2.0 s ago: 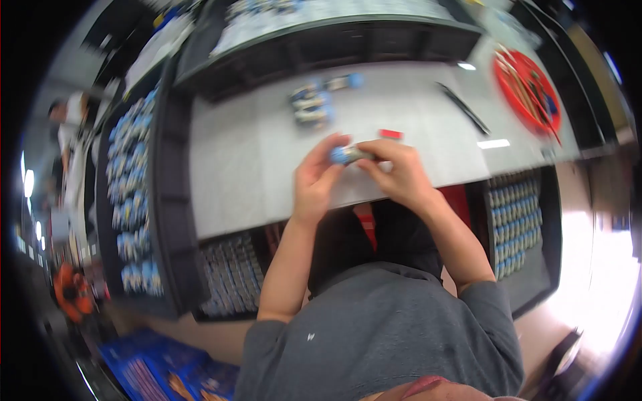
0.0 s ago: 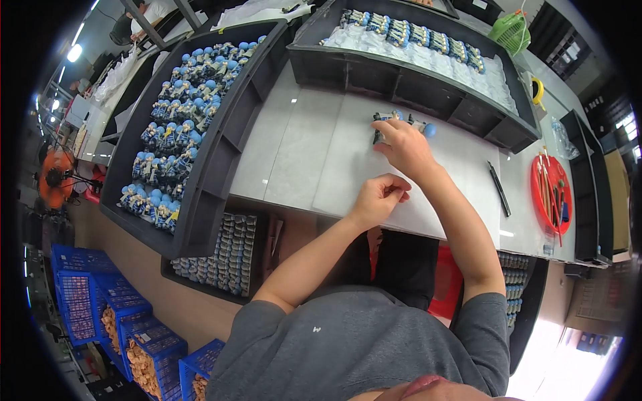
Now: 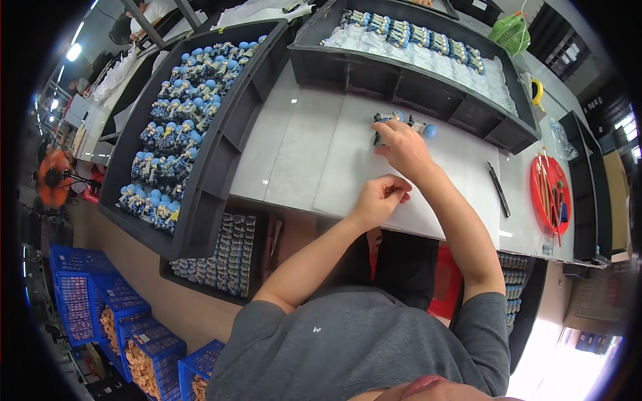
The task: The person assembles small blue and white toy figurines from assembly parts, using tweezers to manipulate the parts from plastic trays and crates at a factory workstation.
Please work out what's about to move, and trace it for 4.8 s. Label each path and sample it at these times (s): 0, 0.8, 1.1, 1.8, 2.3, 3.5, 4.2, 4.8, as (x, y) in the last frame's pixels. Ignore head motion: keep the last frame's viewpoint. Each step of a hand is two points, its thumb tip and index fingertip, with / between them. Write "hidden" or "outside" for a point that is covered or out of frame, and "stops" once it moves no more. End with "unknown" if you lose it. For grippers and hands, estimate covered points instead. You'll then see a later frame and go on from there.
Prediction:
small red block: (440, 186) (440, 186) (440, 186) (439, 185) (434, 189) (410, 203) (407, 204) (428, 188)
blue-haired toy figurine: (380, 138) (399, 183) (402, 184) (404, 183) (402, 187) (400, 193) stops
left hand: (402, 190)/(409, 188) (384, 166)/(395, 161) (388, 170)/(398, 164) (398, 187)/(403, 166) (403, 191)/(406, 174) (400, 195)/(402, 184) stops
right hand: (385, 143)/(378, 128) (414, 194)/(407, 189) (414, 197)/(410, 192) (439, 188)/(445, 175) (439, 192)/(442, 177) (419, 199)/(426, 197) (419, 202)/(429, 199) (435, 188)/(442, 187)

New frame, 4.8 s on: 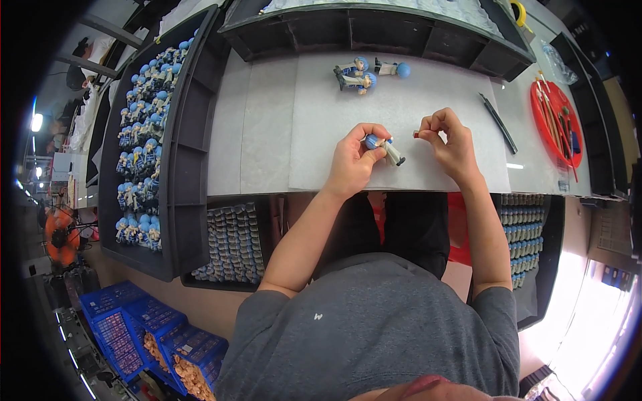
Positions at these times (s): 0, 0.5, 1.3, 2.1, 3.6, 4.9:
blue-haired toy figurine: (384, 147) (385, 149) (386, 147) (390, 144) (519, 271) hidden
blue-haired toy figurine: (358, 81) (358, 81) (358, 81) (358, 81) (358, 81) (375, 120)
left hand: (384, 150)/(386, 136) (384, 153)/(386, 138) (385, 152)/(387, 135) (384, 149)/(382, 119) (356, 145)/(357, 125) (350, 122)/(356, 105)
right hand: (424, 134)/(432, 131) (418, 141)/(426, 140) (424, 130)/(432, 130) (411, 149)/(402, 140) (523, 273)/(526, 273) (387, 124)/(387, 106)

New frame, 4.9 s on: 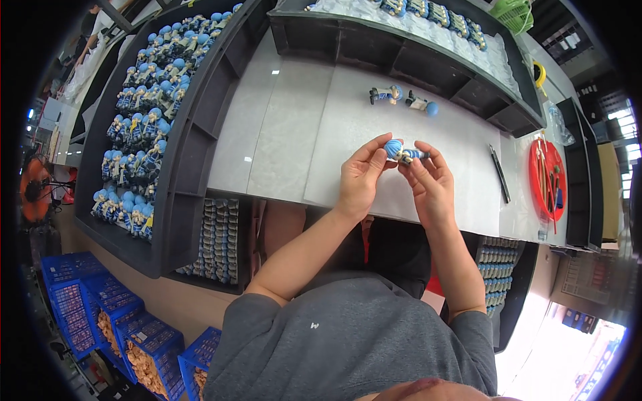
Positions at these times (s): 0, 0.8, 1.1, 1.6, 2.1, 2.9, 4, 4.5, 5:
small red block: (439, 176) (439, 176) hidden hidden hidden (434, 169) (414, 153) (418, 151) (433, 153)
blue-haired toy figurine: (404, 153) (398, 164) stops
left hand: (381, 149)/(389, 133) (383, 147)/(393, 141) (394, 160)/(395, 142) (390, 161)/(395, 141) (394, 164)/(397, 139) (408, 183)/(400, 165) (408, 175)/(395, 162) stops
right hand: (415, 160)/(416, 142) (413, 178)/(407, 164) (405, 187)/(433, 161) (414, 186)/(435, 159) (417, 186)/(434, 160) (437, 175)/(442, 160) (425, 156)/(436, 154) (421, 157)/(432, 156) (439, 155)/(452, 157)

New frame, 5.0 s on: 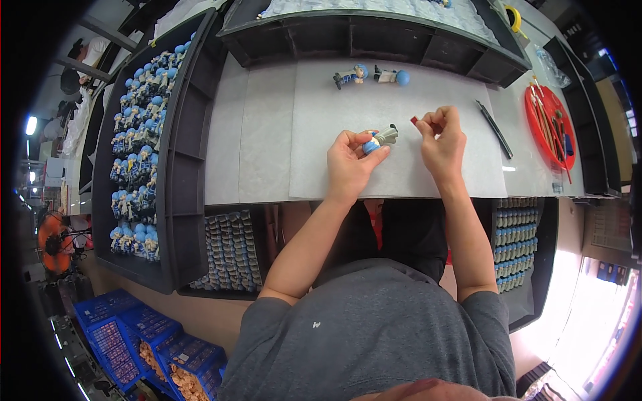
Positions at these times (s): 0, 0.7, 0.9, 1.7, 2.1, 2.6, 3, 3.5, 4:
small red block: (414, 120) (425, 135) stops
blue-haired toy figurine: (379, 140) (385, 142) (382, 142) (539, 276) (520, 277) (528, 274) stops
left hand: (387, 147)/(370, 137) (384, 156)/(371, 138) (381, 156)/(367, 131) (356, 143)/(355, 125) (346, 139)/(345, 123) (350, 134)/(349, 123) stops
right hand: (420, 121)/(433, 120) (421, 141)/(429, 124) (394, 158)/(400, 136) (536, 277)/(538, 279) (518, 281)/(521, 282) (497, 294)/(497, 286) (479, 301)/(478, 291) (494, 295)/(499, 283) (503, 288)/(512, 278)

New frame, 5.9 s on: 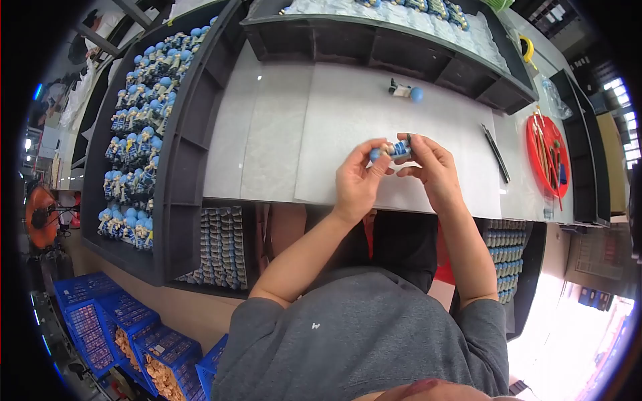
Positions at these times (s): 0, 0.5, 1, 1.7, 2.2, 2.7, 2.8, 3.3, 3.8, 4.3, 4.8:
small red block: hidden (431, 155) (418, 152) (402, 145) (398, 149) (399, 146) (402, 147) (398, 146) (400, 147) (405, 144) (413, 149)
left hand: (388, 159)/(387, 140) (391, 155)/(386, 143) (397, 163)/(389, 150) (398, 162)/(386, 156) unknown
right hand: (408, 142)/(399, 137) (438, 163)/(440, 150) (424, 155)/(426, 147) (408, 150)/(419, 146) (409, 147)/(419, 147) (409, 149)/(418, 150) (411, 147)/(421, 149) (408, 146)/(417, 147) (410, 147)/(417, 146) (413, 146)/(422, 144) (419, 151)/(429, 150)

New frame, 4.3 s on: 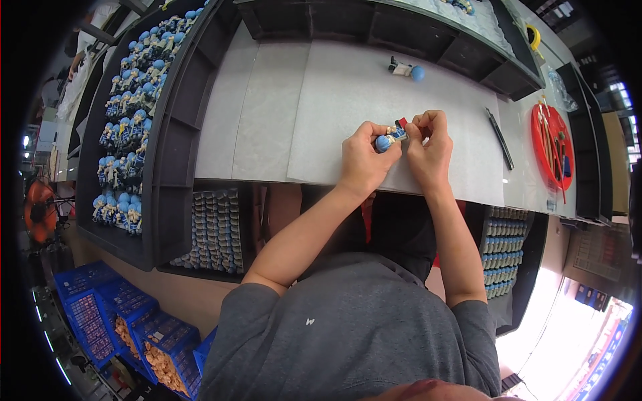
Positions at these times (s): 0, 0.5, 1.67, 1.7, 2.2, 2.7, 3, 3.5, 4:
small red block: (403, 122) (412, 127) (455, 140) (455, 140) (455, 140) (455, 140) (455, 140) (439, 140) (423, 140)
blue-haired toy figurine: (390, 137) (391, 142) (397, 137) (396, 138) (393, 139) (396, 136) (395, 137) (394, 141) (400, 146)
left hand: (398, 145)/(387, 134) (396, 149)/(390, 136) (378, 123)/(389, 117) (379, 123)/(390, 117) (376, 123)/(388, 115) (379, 134)/(383, 113) (380, 136)/(384, 111) (392, 153)/(388, 128) (408, 165)/(394, 145)
right hand: (412, 125)/(422, 123) (419, 130)/(429, 129) (391, 156)/(410, 127) (390, 157)/(410, 127) (396, 158)/(409, 131) (393, 163)/(419, 125) (397, 158)/(421, 125) (431, 150)/(446, 126) (428, 142)/(434, 132)

